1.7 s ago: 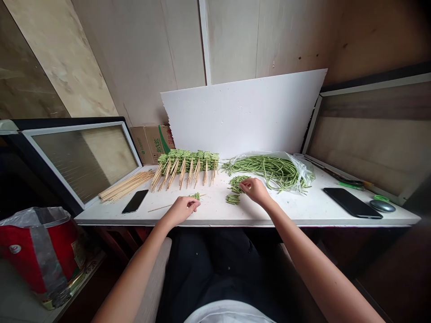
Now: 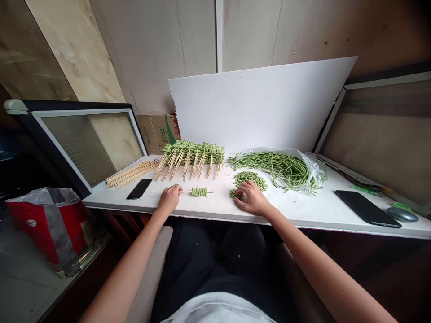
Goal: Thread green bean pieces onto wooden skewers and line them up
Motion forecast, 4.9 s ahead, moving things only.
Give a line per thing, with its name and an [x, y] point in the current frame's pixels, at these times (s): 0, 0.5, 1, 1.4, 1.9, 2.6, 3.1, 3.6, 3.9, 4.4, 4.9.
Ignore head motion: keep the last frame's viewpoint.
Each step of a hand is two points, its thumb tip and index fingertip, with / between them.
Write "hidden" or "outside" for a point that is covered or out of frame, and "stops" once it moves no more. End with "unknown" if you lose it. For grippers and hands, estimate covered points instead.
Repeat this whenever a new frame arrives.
wooden skewer with green bean pieces: [190, 192] [191, 189] [202, 180] [204, 181] [205, 181] [204, 182] [204, 183] [204, 184] [206, 185] [206, 186] [203, 183]
green bean piece: hidden [232, 186] [240, 174] [241, 173] [240, 175] [239, 176] [237, 177] [236, 179] [236, 180] [230, 183] [228, 178]
left hand: [180, 190]/[182, 193] [180, 188]/[183, 189] [190, 181]/[191, 183] [193, 182]/[194, 184] [193, 183]/[195, 184] [191, 184]/[194, 185] [190, 184]/[195, 186] [189, 185]/[195, 186] [191, 186]/[196, 189] [191, 187]/[198, 191] [192, 184]/[195, 186]
right hand: [237, 198]/[238, 197] [232, 189]/[233, 188] [244, 174]/[238, 175] [244, 173]/[240, 173] [244, 174]/[239, 174] [242, 175]/[238, 176] [241, 175]/[236, 177] [238, 177]/[235, 179] [237, 178]/[236, 180] [232, 181]/[232, 187] [235, 183]/[231, 180]

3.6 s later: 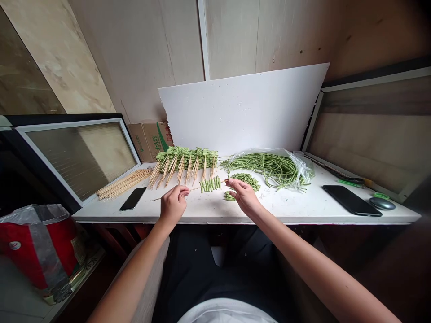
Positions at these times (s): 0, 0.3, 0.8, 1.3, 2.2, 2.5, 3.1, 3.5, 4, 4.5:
right hand: [230, 180]/[228, 181] [229, 180]/[229, 183] [224, 184]/[225, 189] [228, 185]/[224, 183] [233, 198]/[233, 198] [233, 198]/[230, 197] [230, 197]/[229, 198] [229, 197]/[228, 198] [235, 177]/[231, 179] [235, 176]/[230, 178]

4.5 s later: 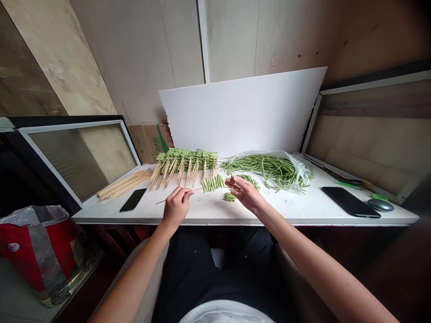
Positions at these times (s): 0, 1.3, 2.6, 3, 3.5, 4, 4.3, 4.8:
green bean piece: [232, 180] [229, 182] [226, 184] [223, 183] [217, 178] hidden hidden hidden
right hand: [235, 177]/[230, 179] [232, 180]/[228, 182] [230, 181]/[228, 181] [227, 182]/[226, 184] [230, 193]/[231, 191] [232, 198]/[230, 200] [231, 197]/[229, 199] [230, 184]/[230, 184]

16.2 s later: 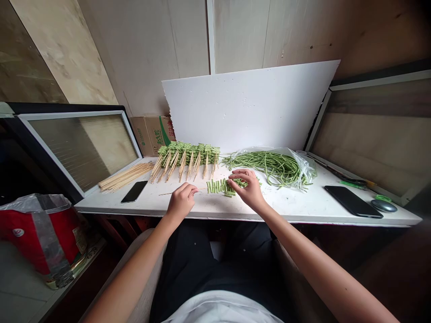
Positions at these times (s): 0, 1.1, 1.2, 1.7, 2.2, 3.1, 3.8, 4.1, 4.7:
wooden skewer with green bean pieces: [204, 189] [192, 181] [193, 182] [202, 186] [200, 186] [192, 181] [191, 180] [195, 182] [200, 184]
green bean piece: [228, 181] [218, 201] [218, 201] [218, 201] [218, 201] [218, 201] [223, 184] [233, 175] [231, 175]
left hand: [193, 189]/[197, 193] [183, 184]/[186, 186] [183, 184]/[187, 187] [191, 187]/[195, 191] [187, 188]/[192, 191] [182, 183]/[186, 186] [180, 182]/[184, 185] [184, 184]/[188, 187] [189, 186]/[192, 190]
right hand: [229, 180]/[228, 179] [223, 200]/[223, 200] [222, 198]/[223, 197] [231, 179]/[229, 181] [229, 181]/[228, 183] [223, 193]/[225, 199] [227, 186]/[226, 188] [236, 176]/[232, 178] [235, 176]/[232, 177]

